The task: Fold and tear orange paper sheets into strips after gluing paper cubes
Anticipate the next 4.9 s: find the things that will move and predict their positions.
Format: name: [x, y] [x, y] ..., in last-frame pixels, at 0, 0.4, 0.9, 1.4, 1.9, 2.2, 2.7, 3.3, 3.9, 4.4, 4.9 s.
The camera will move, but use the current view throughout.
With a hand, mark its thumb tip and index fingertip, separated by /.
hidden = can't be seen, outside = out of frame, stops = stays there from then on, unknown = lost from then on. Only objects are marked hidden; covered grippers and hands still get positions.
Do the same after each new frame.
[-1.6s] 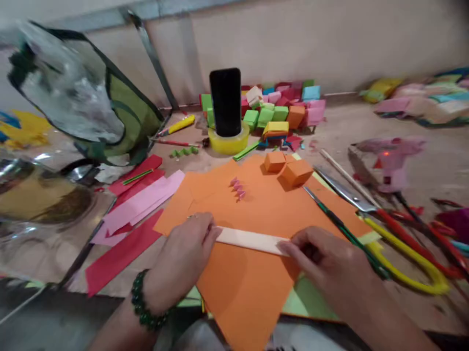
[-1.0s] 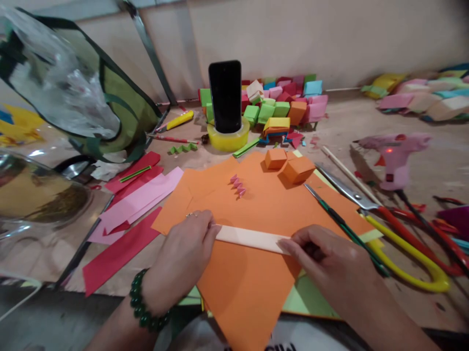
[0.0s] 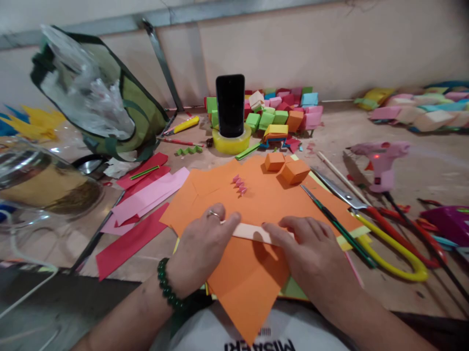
pale peach paper strip: [251, 232] [248, 235] [248, 236] [259, 231] [254, 240] [255, 240] [257, 236] [257, 235] [257, 236] [273, 252] [311, 337]
left hand: [226, 226]/[231, 224] [217, 252]/[234, 239] [240, 242]/[235, 224] [231, 245]/[242, 239] [231, 246]/[241, 246] [231, 249]/[236, 255] [228, 238]/[226, 247] [228, 235]/[226, 243] [196, 262]/[219, 246] [253, 263]/[258, 264] [255, 275]/[288, 292]
right hand: [282, 236]/[267, 226] [286, 258]/[265, 246] [292, 259]/[271, 249] [280, 250]/[268, 242] [282, 244]/[271, 246] [287, 249]/[275, 250] [286, 236]/[291, 248] [288, 235]/[292, 243] [320, 256]/[294, 251] [299, 267]/[290, 270] [323, 346]/[309, 321]

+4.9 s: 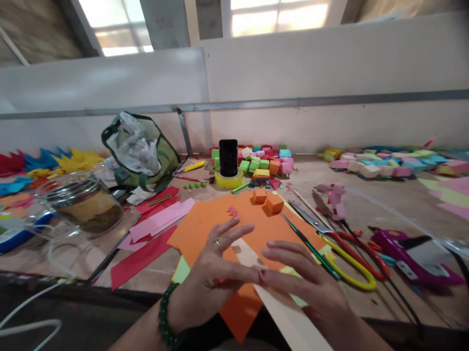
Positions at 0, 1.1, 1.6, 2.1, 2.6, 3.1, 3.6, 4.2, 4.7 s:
pale peach paper strip: [273, 297] [239, 263] [242, 260] [242, 260] [240, 259] [240, 261] [240, 262] [241, 262] [243, 259]
left hand: [241, 266]/[261, 275] [224, 274]/[229, 281] [220, 266]/[220, 276] [222, 270]/[221, 278] [217, 269]/[217, 282] [216, 270]/[215, 285] [218, 275]/[219, 288] [216, 270]/[213, 285] [219, 274]/[234, 265]
right hand: [280, 303]/[267, 276] [261, 258]/[252, 261] [263, 248]/[266, 255] [263, 251]/[267, 256] [264, 252]/[265, 259] [263, 251]/[266, 259] [264, 251]/[266, 259] [263, 250]/[269, 257] [263, 248]/[266, 245]

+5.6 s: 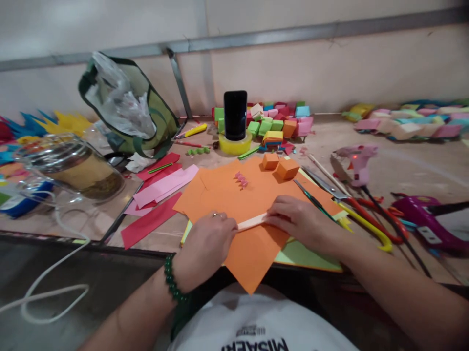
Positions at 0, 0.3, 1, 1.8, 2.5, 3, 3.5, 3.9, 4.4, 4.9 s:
pale peach paper strip: [251, 222] [248, 223] [266, 228] [276, 181] [260, 211] [261, 209] [263, 220] [282, 202] [279, 193] [289, 191]
left hand: [234, 229]/[234, 236] [230, 222]/[229, 227] [282, 245]/[268, 249] [278, 190]/[281, 202] [280, 198]/[279, 207] [279, 196]/[277, 209] [284, 208]/[278, 222] [284, 210]/[282, 225] [284, 203]/[275, 213] [282, 199]/[278, 215]
right hand: [266, 217]/[268, 222] [264, 213]/[269, 212] [271, 223]/[281, 225] [297, 146]/[305, 132] [271, 179]/[278, 164] [316, 152]/[316, 145] [339, 144]/[336, 161] [301, 179]/[306, 190] [283, 180]/[289, 190] [289, 183]/[292, 178]

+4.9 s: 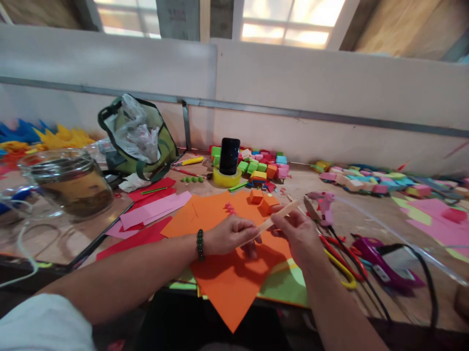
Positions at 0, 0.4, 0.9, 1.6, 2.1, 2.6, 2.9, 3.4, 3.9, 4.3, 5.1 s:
pale peach paper strip: [270, 222] [278, 221] [258, 237] [247, 219] [246, 224] [257, 220] [258, 222] [262, 226] [258, 237] [265, 230] [271, 227]
left hand: [265, 228]/[261, 245] [265, 237]/[258, 254] [264, 242]/[265, 249] [250, 204]/[249, 210] [254, 214]/[251, 221] [255, 227]/[259, 234] [259, 225]/[255, 240] [260, 231]/[254, 250] [262, 231]/[256, 251] [268, 239]/[266, 247] [271, 233]/[272, 243]
right hand: [270, 215]/[273, 212] [276, 213]/[280, 205] [257, 224]/[258, 227] [249, 234]/[257, 249] [253, 237]/[241, 237] [254, 225]/[253, 233] [255, 227]/[253, 236] [258, 226]/[259, 222] [262, 225]/[261, 228] [270, 219]/[268, 219] [282, 217]/[281, 215]

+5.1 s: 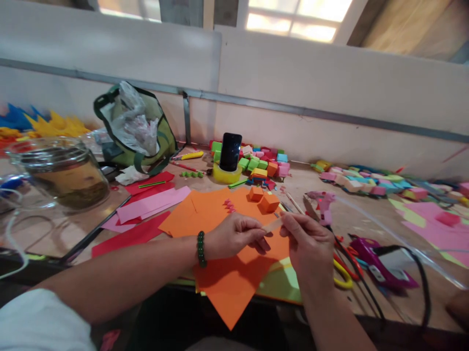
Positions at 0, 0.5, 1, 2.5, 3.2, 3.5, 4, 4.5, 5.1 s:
pale peach paper strip: [273, 226] [255, 226] [258, 231] [332, 301] outside outside [287, 235] [244, 216] [259, 220]
large scissors with yellow and red handles: [337, 263] [337, 263] [319, 244] outside outside outside [353, 290] [304, 245] [313, 254]
left hand: [272, 232]/[272, 241] [264, 222]/[261, 232] [265, 229]/[264, 234] [354, 330]/[316, 306] outside outside [303, 242]/[291, 238] [252, 212]/[245, 211] [261, 225]/[255, 232]
right hand: [284, 216]/[283, 214] [296, 229]/[293, 225] [322, 252]/[316, 242] outside outside outside [343, 292]/[339, 266] [306, 245]/[306, 238] [262, 219]/[269, 209]

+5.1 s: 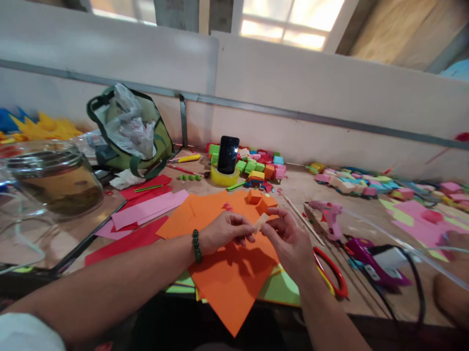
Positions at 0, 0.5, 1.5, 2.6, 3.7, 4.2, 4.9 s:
pale peach paper strip: [259, 223] [253, 232] [252, 233] [256, 242] [251, 250] [249, 245] [252, 245]
left hand: [261, 228]/[255, 235] [259, 220]/[260, 226] [258, 228]/[264, 228] [269, 243]/[257, 253] [264, 237]/[258, 250] [255, 234]/[255, 242] [264, 239]/[261, 245]
right hand: [262, 222]/[268, 212] [257, 239]/[252, 233] [268, 231]/[270, 219] [259, 234]/[266, 217] [262, 232]/[259, 231] [260, 239]/[246, 224] [260, 231]/[261, 237]

